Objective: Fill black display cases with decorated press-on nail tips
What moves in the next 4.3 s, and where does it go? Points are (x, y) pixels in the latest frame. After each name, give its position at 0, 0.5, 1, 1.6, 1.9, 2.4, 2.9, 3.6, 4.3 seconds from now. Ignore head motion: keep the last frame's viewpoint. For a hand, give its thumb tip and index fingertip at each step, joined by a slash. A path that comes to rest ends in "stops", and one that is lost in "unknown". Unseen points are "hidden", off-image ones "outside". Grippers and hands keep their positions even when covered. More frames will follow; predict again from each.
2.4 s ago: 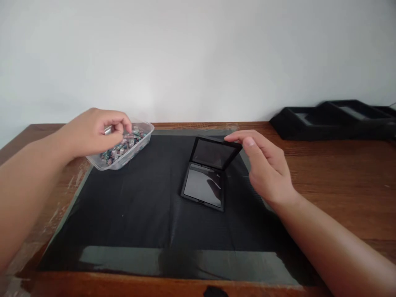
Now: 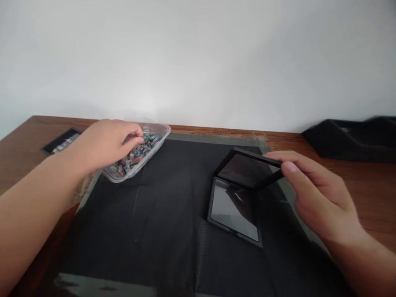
teal nail tip with pink heart: hidden hidden hidden hidden hidden hidden (140, 122) (221, 215) (230, 244)
black hinged display case: (236, 185) (237, 186) (238, 187) (237, 186) (237, 185) (237, 186) (237, 186) (247, 198) (247, 198)
left hand: (140, 136)/(137, 142) (138, 143)/(142, 147) (145, 153)/(145, 157) (139, 154)/(142, 154) (141, 153)/(142, 152) (140, 152)/(138, 153) (141, 126)/(135, 132) (229, 218)/(215, 219) (228, 240)/(221, 247)

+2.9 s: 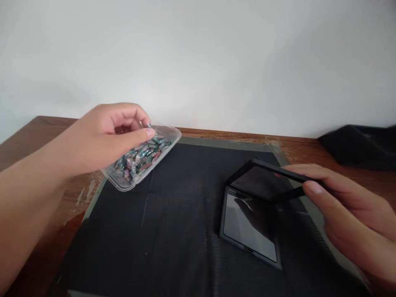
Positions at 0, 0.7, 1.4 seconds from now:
teal nail tip with pink heart: (149, 127) (243, 237) (252, 269)
black hinged display case: (250, 196) (267, 214) (267, 214)
left hand: (151, 133)/(144, 137) (253, 243)/(235, 239) (249, 263)/(239, 268)
right hand: (293, 181)/(277, 173) (273, 280)/(283, 248) (269, 296)/(248, 258)

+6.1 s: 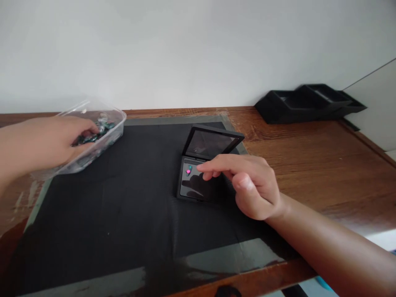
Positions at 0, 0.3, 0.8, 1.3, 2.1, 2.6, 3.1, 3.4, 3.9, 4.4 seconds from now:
right hand: (236, 179)/(197, 173) (238, 170)/(201, 168) (239, 173)/(204, 172) (223, 167)/(203, 172) (226, 165)/(206, 171) (225, 164)/(206, 171) (223, 164)/(203, 170) (221, 160)/(205, 167) (239, 158)/(202, 152) (224, 160)/(204, 133)

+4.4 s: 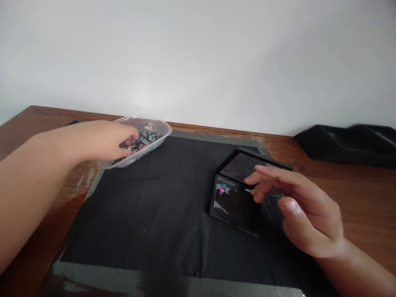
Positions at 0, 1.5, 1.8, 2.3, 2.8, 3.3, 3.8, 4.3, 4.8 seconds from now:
dark green decorated nail tip: hidden hidden hidden hidden hidden (149, 122) (142, 112) (146, 124) (164, 152)
left hand: (129, 154)/(129, 151) (140, 136)/(149, 124) (146, 141)/(155, 123) (149, 138)/(153, 117) (154, 130)/(162, 113) (151, 124)/(163, 113) (143, 110)/(154, 99) (148, 118)/(149, 103) (152, 122)/(153, 116)
right hand: (276, 195)/(258, 165) (282, 198)/(251, 186) (279, 196)/(248, 186) (276, 194)/(249, 186) (277, 193)/(250, 180) (278, 197)/(253, 177) (271, 192)/(254, 179) (266, 195)/(254, 182) (263, 194)/(253, 183)

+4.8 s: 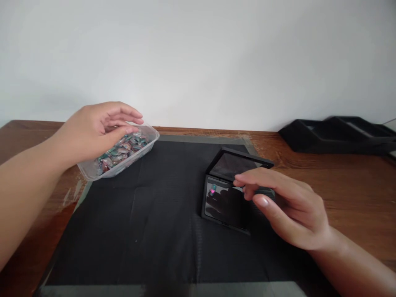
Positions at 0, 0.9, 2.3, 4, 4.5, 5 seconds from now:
dark green decorated nail tip: (151, 156) (208, 237) (212, 237) (221, 196) (224, 197) (224, 197)
left hand: (137, 128)/(139, 122) (219, 219)/(202, 187) (210, 221)/(187, 169) unknown
right hand: (246, 190)/(235, 180) (223, 253)/(222, 211) (212, 245)/(208, 232) (218, 200)/(221, 195) (222, 195)/(225, 187) (222, 214)/(214, 190)

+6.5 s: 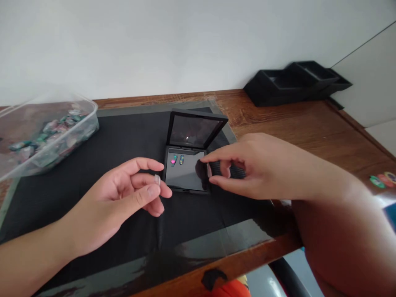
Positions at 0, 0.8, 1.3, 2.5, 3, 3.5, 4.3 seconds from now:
pale pink patterned nail tip: (157, 180) (164, 188) (167, 202) (169, 202) (191, 161) stops
left hand: (164, 182)/(163, 173) (168, 196)/(166, 187) (174, 208)/(169, 202) (170, 208)/(177, 191) (170, 203)/(177, 196) (165, 221)/(167, 232) (151, 199)/(138, 217)
right hand: (212, 174)/(198, 169) (202, 182)/(191, 165) (176, 213)/(171, 193) (169, 214)/(166, 200) (190, 166)/(189, 162) (189, 170)/(194, 159) (213, 166)/(210, 156)

